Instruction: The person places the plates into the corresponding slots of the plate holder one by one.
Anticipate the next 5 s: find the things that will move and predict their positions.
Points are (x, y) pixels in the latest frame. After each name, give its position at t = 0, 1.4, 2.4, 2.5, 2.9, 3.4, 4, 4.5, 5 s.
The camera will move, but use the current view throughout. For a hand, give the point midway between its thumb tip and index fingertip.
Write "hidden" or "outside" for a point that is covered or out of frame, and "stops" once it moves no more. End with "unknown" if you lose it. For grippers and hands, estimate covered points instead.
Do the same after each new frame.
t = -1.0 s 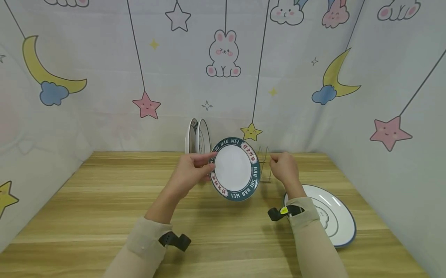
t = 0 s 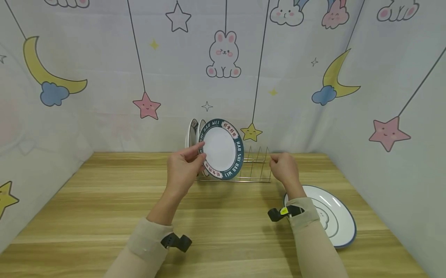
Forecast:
small plate with teal lettered rim: (221, 149) (210, 141) (205, 143) (205, 143) (207, 147) (212, 155) stops
left hand: (202, 149) (194, 144) (192, 145) (192, 145) (197, 148) (204, 154) (206, 154) stops

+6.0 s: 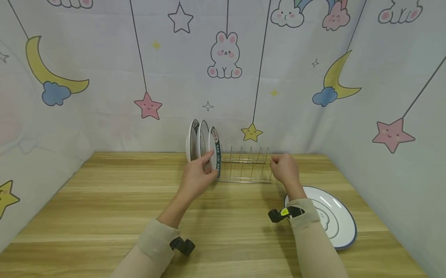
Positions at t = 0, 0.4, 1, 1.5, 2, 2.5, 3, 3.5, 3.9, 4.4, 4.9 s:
left hand: (212, 160) (213, 165) (210, 159) (195, 148) (179, 146) (180, 155) (181, 159) (185, 158) (185, 158) (183, 161) (179, 166)

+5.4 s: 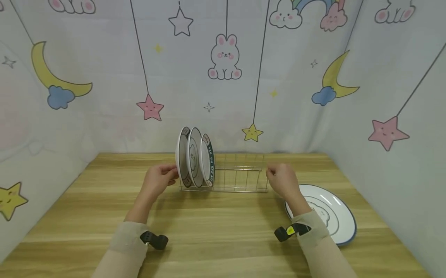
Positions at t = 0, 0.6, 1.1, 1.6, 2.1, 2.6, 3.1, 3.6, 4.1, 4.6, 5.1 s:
white plate with thin blue rim: (321, 215) (321, 215) (321, 215) (320, 215) (318, 212) (315, 207) (308, 196) (304, 192) (304, 192) (305, 188) (302, 181)
right hand: (265, 174) (281, 182) (283, 187) (284, 193) (279, 195) (278, 198) (280, 202) (280, 202) (279, 202) (282, 195) (284, 187)

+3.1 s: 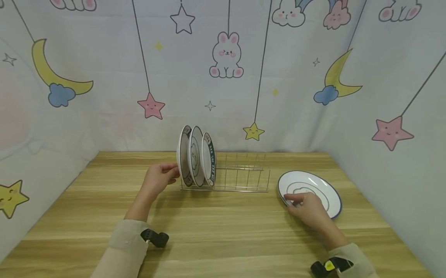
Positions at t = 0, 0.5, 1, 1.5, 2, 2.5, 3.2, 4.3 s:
white plate with thin blue rim: (310, 196) (306, 192) (306, 192) (306, 188) (303, 181) (296, 168) (291, 162) (268, 143)
right hand: (281, 201) (281, 202) (281, 202) (283, 195) (286, 187) (291, 172) (292, 155) (270, 135)

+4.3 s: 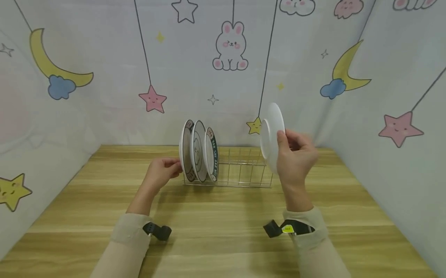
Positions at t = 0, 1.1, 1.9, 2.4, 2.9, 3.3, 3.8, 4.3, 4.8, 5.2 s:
white plate with thin blue rim: (273, 139) (234, 135) (228, 148) (226, 151) stops
right hand: (276, 131) (236, 125) (226, 136) (224, 140) (221, 141) (215, 143) (216, 143) (228, 145) (248, 148) (261, 150)

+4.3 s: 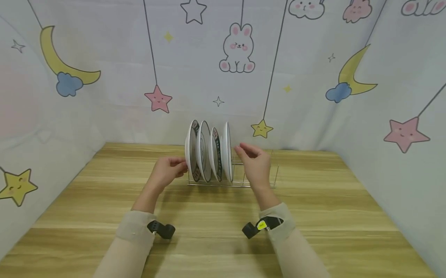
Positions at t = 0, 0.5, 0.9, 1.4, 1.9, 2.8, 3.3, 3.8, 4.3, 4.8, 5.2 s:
small plate with teal lettered rim: (216, 154) (216, 154) (216, 154) (216, 154) (216, 154) (216, 154) (219, 155) (218, 158) (210, 157) (205, 157) (199, 156)
white plate with thin blue rim: (227, 152) (227, 152) (227, 152) (227, 152) (227, 152) (227, 152) (230, 154) (230, 156) (223, 156) (218, 156) (212, 155)
metal wire plate rack: (232, 168) (232, 168) (233, 169) (233, 168) (233, 168) (232, 168) (235, 171) (234, 175) (227, 175) (221, 174) (215, 175)
left hand: (185, 162) (185, 162) (185, 162) (185, 162) (185, 162) (185, 161) (187, 159) (183, 165) (177, 173) (175, 178) (178, 181)
right hand: (233, 146) (253, 150) (266, 152) (276, 159) (275, 166) (273, 168) (276, 174) (275, 179) (266, 181) (260, 182) (255, 182)

